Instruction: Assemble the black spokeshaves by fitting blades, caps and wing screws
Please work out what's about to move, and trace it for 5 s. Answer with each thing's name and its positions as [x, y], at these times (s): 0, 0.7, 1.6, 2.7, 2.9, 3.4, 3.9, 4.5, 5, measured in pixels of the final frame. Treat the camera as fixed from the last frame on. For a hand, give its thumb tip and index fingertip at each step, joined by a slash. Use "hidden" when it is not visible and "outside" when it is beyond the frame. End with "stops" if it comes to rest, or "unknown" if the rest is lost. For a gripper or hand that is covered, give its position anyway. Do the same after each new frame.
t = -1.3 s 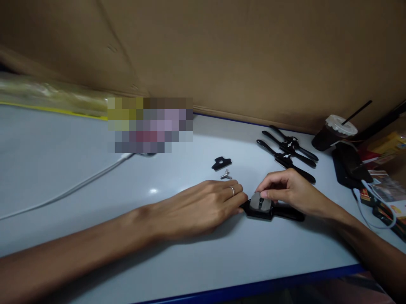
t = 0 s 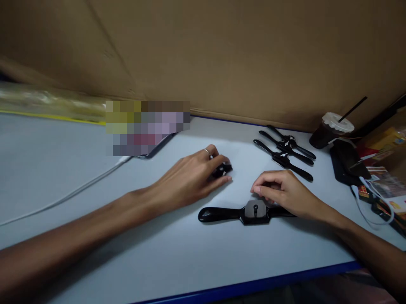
black spokeshave cap: [222, 169] [270, 192] [262, 197] [252, 212] [255, 212] stops
silver wing screw: [225, 173] [270, 201] [270, 201] [270, 201] [270, 201] [271, 197] [258, 205] [257, 205] [257, 201]
left hand: [228, 175]/[228, 164] [243, 212]/[245, 202] [240, 210]/[238, 212] [241, 210]/[233, 217] [241, 211]/[237, 213] [241, 210]/[238, 213] [240, 210]/[237, 214] [240, 210]/[240, 212] [236, 208]/[231, 218]
right hand: [254, 190]/[255, 199] [270, 180]/[276, 182] [263, 190]/[260, 193] [260, 217]/[252, 204] [274, 191]/[269, 190] [275, 197]/[276, 205] [258, 201]/[259, 205] [255, 201]/[257, 207] [259, 194]/[263, 205]

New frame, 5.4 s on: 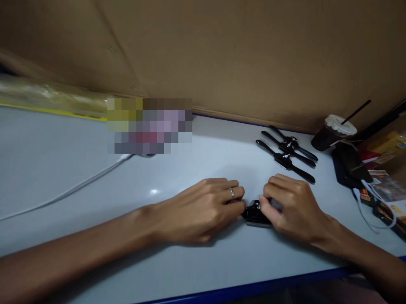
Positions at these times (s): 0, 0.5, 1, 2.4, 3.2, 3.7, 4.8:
right hand: [263, 193]/[266, 207] [257, 200]/[259, 206] [262, 199]/[268, 217] [262, 202]/[265, 214] [261, 200]/[275, 219] [262, 201]/[275, 220] [257, 193]/[256, 204]

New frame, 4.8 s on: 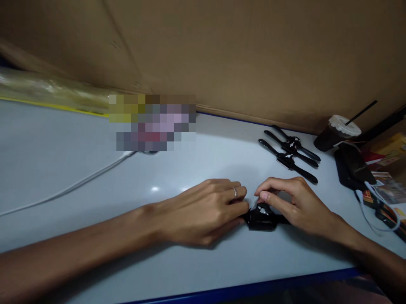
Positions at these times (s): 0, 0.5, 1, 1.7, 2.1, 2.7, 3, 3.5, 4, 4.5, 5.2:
right hand: [260, 193]/[259, 204] [267, 193]/[279, 210] [267, 193]/[280, 212] [264, 202]/[267, 217] [263, 201]/[270, 215] [262, 209]/[269, 223] [263, 209]/[271, 225] [263, 207]/[269, 222] [262, 202]/[268, 216] [262, 193]/[268, 211] [267, 197]/[269, 218]

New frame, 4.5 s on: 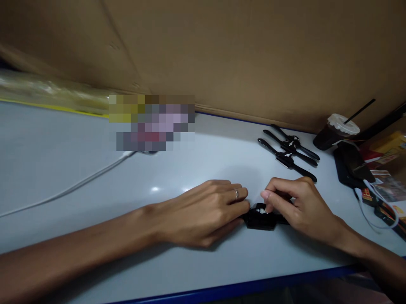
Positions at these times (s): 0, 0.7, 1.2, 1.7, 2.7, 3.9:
black spokeshave body: [260, 218] [260, 219] [260, 219] [261, 219] [253, 214] [271, 158]
black spokeshave cap: [260, 216] [260, 216] [260, 216] [260, 216] [253, 212] [271, 156]
silver wing screw: [261, 210] [261, 210] [261, 210] [261, 210] [252, 207] [273, 153]
left hand: [242, 214]/[239, 219] [241, 214]/[240, 221] [239, 214]/[239, 221] [239, 211]/[237, 219] [250, 221]/[235, 215] [244, 192]/[247, 185]
right hand: [262, 192]/[268, 210] [266, 196]/[269, 216] [265, 197]/[268, 217] [262, 192]/[266, 210] [258, 226]/[263, 216] [305, 148]/[306, 146]

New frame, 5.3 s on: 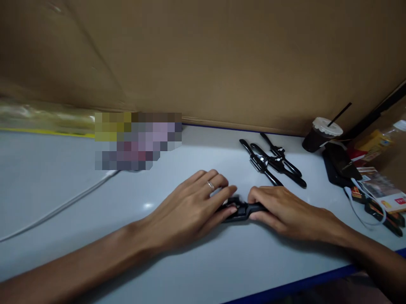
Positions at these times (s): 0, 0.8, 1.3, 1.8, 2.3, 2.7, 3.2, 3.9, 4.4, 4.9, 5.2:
black spokeshave with cap: [237, 210] [237, 207] [232, 218] [232, 218] [231, 218] [230, 218] [232, 218] [226, 228] [221, 234] [220, 236] [221, 238]
silver wing screw: [241, 203] [240, 207] [238, 213] [238, 213] [239, 212] [240, 211] [240, 210] hidden hidden hidden hidden
left hand: [234, 204]/[236, 193] [240, 219]/[223, 219] [241, 231]/[222, 228] [243, 230]/[226, 228] [244, 229]/[226, 227] [244, 231]/[225, 227] [244, 229]/[227, 226] [244, 245]/[222, 226] [246, 252]/[225, 232] stops
right hand: [251, 213]/[254, 212] [239, 216]/[251, 214] [238, 214]/[249, 222] [239, 213]/[249, 224] [239, 211]/[246, 220] [240, 211]/[246, 221] [239, 212]/[249, 219] [263, 222]/[250, 231] [262, 228]/[247, 240] stops

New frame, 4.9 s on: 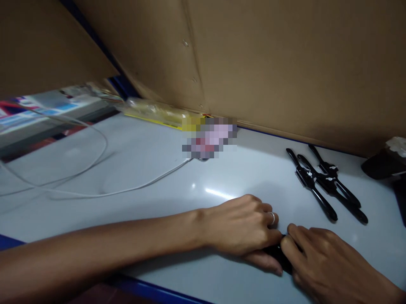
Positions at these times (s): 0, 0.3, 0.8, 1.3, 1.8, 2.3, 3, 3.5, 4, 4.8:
left hand: [289, 279]/[264, 242] [289, 279]/[263, 242] [287, 276]/[262, 240] [287, 275]/[264, 240] [281, 267]/[262, 240] stops
right hand: [309, 254]/[291, 263] [308, 253]/[290, 261] [318, 254]/[286, 244] [307, 250]/[287, 260] [302, 259]/[284, 270] [298, 265]/[292, 281] [303, 262]/[298, 280] [306, 262]/[301, 282] [303, 253]/[292, 251] [290, 246]/[284, 257]

